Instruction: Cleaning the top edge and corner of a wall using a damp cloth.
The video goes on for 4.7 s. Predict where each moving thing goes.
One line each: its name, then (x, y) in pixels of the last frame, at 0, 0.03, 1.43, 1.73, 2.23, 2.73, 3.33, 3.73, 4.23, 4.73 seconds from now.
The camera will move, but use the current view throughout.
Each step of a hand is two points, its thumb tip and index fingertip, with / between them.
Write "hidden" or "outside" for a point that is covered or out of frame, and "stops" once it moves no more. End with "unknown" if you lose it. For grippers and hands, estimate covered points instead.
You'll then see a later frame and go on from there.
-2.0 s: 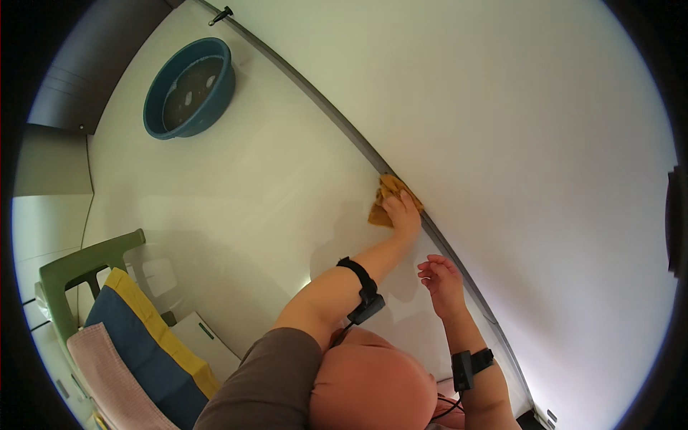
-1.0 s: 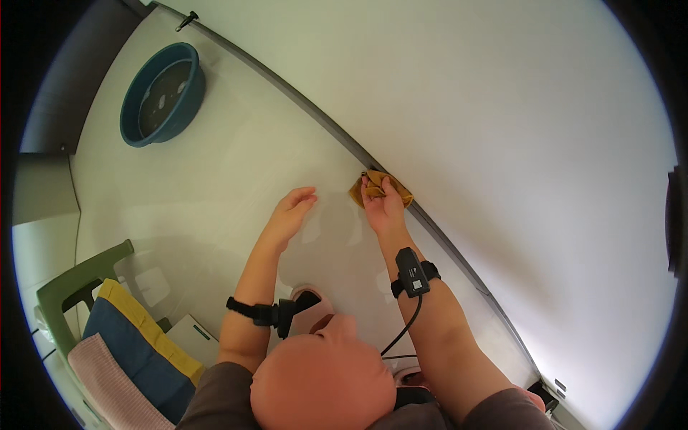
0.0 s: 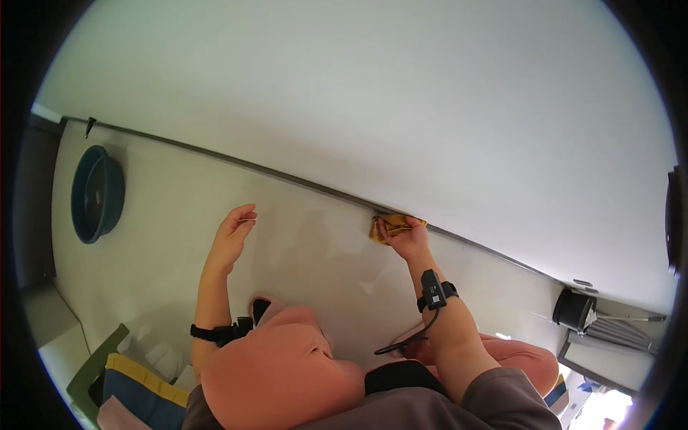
yellow cloth: (394, 226) (395, 225) (339, 240) (317, 232) (309, 250) (269, 234) (235, 228) (229, 207) (228, 217) (227, 242)
left hand: (250, 221)/(256, 205) (249, 220)/(254, 204) (318, 243)/(318, 216) (306, 244)/(298, 206) (296, 261)/(299, 241) (236, 238)/(226, 229) (190, 234)/(182, 230) (195, 210)/(199, 212) (210, 223)/(228, 220) (217, 218)/(236, 212)
right hand: (405, 215)/(396, 207) (406, 215)/(396, 207) (343, 264)/(337, 246) (335, 252)/(330, 231) (322, 231)/(326, 221) (303, 249)/(298, 236) (285, 218)/(294, 207) (261, 187)/(264, 190) (232, 217)/(228, 212) (235, 268)/(223, 266)

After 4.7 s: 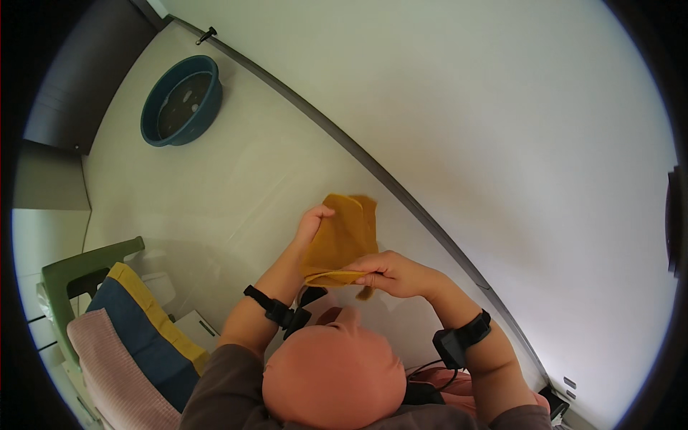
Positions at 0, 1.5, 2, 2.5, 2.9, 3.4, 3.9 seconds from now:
yellow cloth: (344, 240) (355, 229) (322, 180) (323, 127) (335, 137) (376, 175) (370, 174)
left hand: (332, 205)/(351, 206) (335, 197)/(359, 203) (315, 174)/(310, 168) (311, 114)/(307, 112) (323, 121)/(318, 124) (362, 163)/(355, 162) (357, 153)/(352, 157)
right hand: (359, 280)/(343, 270) (366, 233)/(353, 219) (356, 220)/(364, 211) (395, 241)/(396, 239) (378, 224)/(377, 223) (390, 223)/(387, 224) (387, 176)/(382, 180)

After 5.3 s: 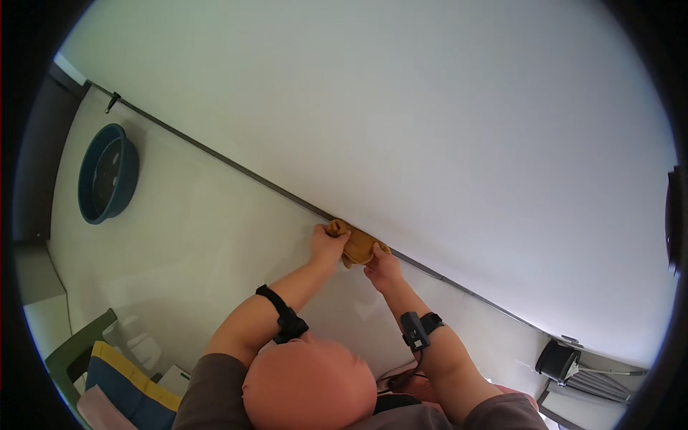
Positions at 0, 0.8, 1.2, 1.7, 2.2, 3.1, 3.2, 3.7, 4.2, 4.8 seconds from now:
yellow cloth: (358, 244) (398, 262) (405, 267) (419, 278) (309, 218) (259, 176) (255, 174) (259, 168) (282, 171) (344, 199)
left hand: (351, 230)/(337, 228) (391, 252)/(375, 247) (400, 256)/(386, 251) (418, 269)/(406, 263) (298, 205)/(294, 200) (258, 171)/(243, 165) (256, 167)/(240, 163) (251, 161)/(252, 156) (277, 169)/(268, 166) (340, 202)/(320, 191)
right hand: (377, 242)/(374, 242) (412, 258)/(408, 256) (421, 261)/(418, 261) (434, 277)/(428, 274) (346, 241)/(343, 242) (345, 259)/(343, 259) (347, 259)/(345, 259) (356, 250)/(353, 250) stops

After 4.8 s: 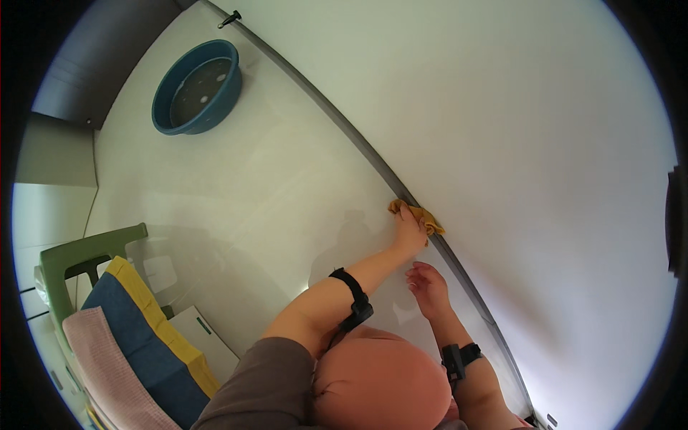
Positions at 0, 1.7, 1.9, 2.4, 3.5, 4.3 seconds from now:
yellow cloth: (421, 217) (414, 229) (417, 228) (421, 243) (433, 292) (422, 296)
left hand: (417, 218)/(403, 200) (380, 202)/(379, 195) (385, 209)/(385, 202) (368, 202)/(369, 195) (371, 244)/(371, 241) (367, 241)/(369, 240)
right hand: (422, 267)/(416, 262) (426, 227)/(418, 216) (428, 225)/(424, 212) (433, 242)/(431, 230) (443, 289)/(441, 280) (434, 302)/(431, 296)

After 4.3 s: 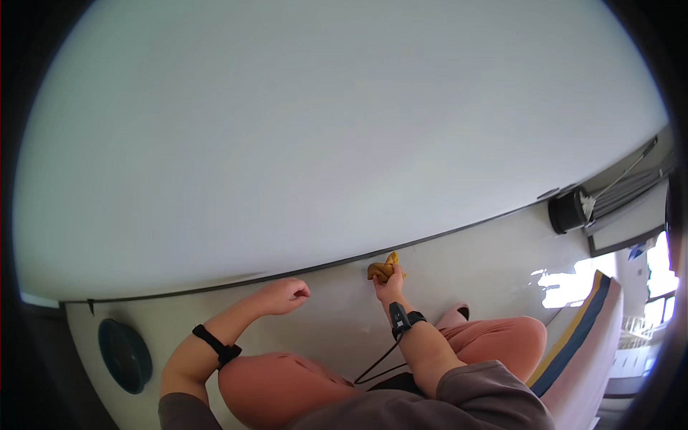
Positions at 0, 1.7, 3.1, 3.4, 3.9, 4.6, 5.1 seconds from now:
yellow cloth: (383, 269) (371, 271) (405, 260) (403, 262) (404, 249) (403, 244) (403, 239)
left hand: (303, 299)/(303, 295) (373, 275)/(365, 268) (408, 262)/(398, 254) (405, 266)/(397, 255) (400, 261)/(403, 247) (396, 267)/(398, 252) (378, 283)/(381, 277)
right hand: (393, 262)/(387, 261) (380, 253)/(384, 258) (412, 238)/(416, 242) (412, 246)/(414, 253) (416, 241)/(414, 243) (410, 239)/(412, 242) (411, 234)/(413, 239)

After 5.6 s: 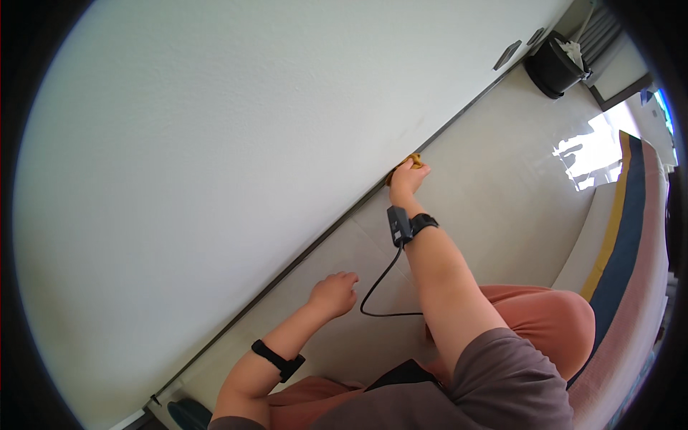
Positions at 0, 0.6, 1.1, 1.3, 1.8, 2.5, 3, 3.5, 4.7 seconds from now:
yellow cloth: (411, 163) (375, 198) (415, 160) (430, 142) (451, 126) (466, 110) (466, 99) (457, 110) (423, 186)
left hand: (351, 291)/(354, 280) (332, 301)/(335, 289) (270, 323)/(277, 312) (268, 321)/(274, 310) (305, 296)/(315, 280) unknown
right hand: (411, 155)/(419, 159) (373, 191)/(382, 196) (407, 155)/(414, 160) (426, 140)/(432, 146) (449, 123)/(454, 128) (464, 105)/(469, 111) (464, 94)/(470, 101) (455, 104)/(461, 111) (439, 180)/(427, 171)

